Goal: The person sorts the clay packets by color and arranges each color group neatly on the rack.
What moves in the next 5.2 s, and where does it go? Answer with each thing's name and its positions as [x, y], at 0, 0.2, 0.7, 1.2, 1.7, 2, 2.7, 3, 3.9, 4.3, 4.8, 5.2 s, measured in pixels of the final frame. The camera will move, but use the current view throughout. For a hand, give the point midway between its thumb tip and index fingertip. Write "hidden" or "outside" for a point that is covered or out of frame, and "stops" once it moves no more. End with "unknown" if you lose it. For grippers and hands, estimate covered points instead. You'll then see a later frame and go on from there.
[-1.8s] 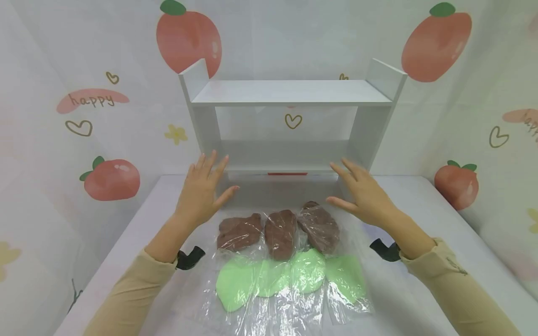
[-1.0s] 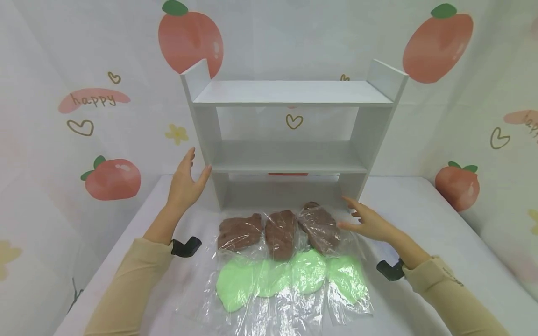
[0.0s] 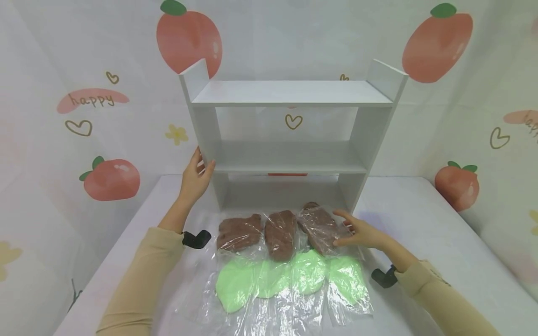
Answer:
brown clay packet: [319, 228] [319, 228] [319, 227] [319, 228] [320, 227] [321, 223] [318, 216] [315, 214] [306, 202] [300, 193] [291, 180] [282, 170]
right hand: [333, 228] [332, 230] [331, 232] [331, 230] [333, 225] [334, 220] [332, 212] [331, 211] [324, 199] [319, 189] [312, 175] [302, 164]

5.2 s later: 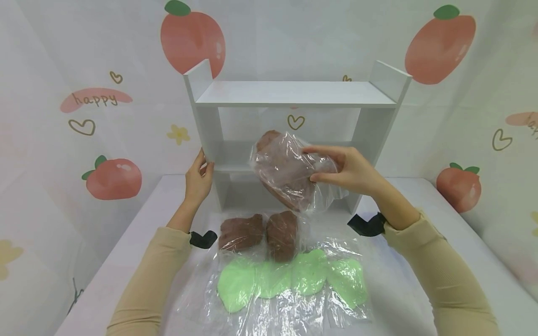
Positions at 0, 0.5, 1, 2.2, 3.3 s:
brown clay packet: [286, 170] [275, 152] [261, 123] [237, 97] [225, 94]
right hand: [306, 165] [299, 145] [282, 115] [254, 87] [242, 84]

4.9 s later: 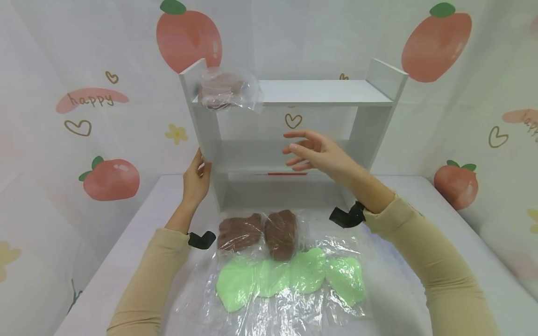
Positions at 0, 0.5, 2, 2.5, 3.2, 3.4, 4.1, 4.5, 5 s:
brown clay packet: [281, 235] [281, 235] [281, 235] [280, 235] [281, 233] [281, 233] [284, 229] [288, 223] [290, 218]
right hand: [285, 140] [302, 189] [290, 231] [289, 233] [292, 228] [293, 227] [297, 220] [299, 217] [302, 212]

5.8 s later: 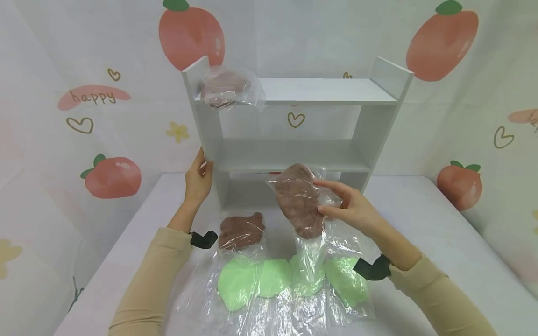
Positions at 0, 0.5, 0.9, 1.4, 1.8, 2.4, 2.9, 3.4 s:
brown clay packet: [300, 201] [304, 190] [308, 181] [312, 165] [315, 149] [317, 111] [314, 90] [307, 86]
right hand: [315, 197] [321, 185] [327, 176] [332, 162] [337, 144] [339, 106] [334, 83] [325, 78]

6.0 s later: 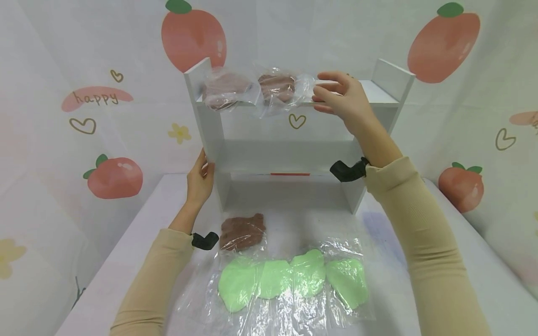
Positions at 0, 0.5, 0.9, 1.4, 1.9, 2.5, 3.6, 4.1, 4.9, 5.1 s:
right hand: [313, 81] [317, 114] [302, 162] [289, 194] [274, 211] [264, 225] [250, 233] [251, 234] [260, 228] [263, 225]

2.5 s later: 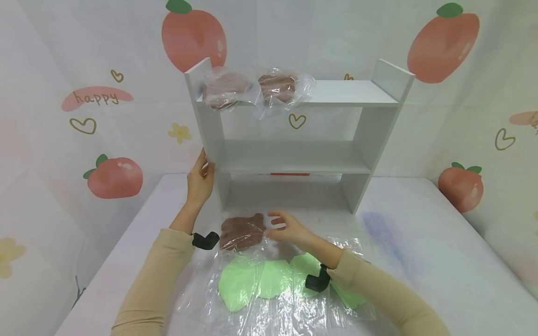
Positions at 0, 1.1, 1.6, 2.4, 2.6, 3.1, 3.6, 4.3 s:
brown clay packet: [242, 232] [242, 233] [242, 235] [246, 230] [249, 227] [258, 220] [267, 211] [279, 198]
right hand: [264, 225] [251, 233] [251, 234] [260, 227] [263, 225] [273, 217] [286, 209] [300, 197]

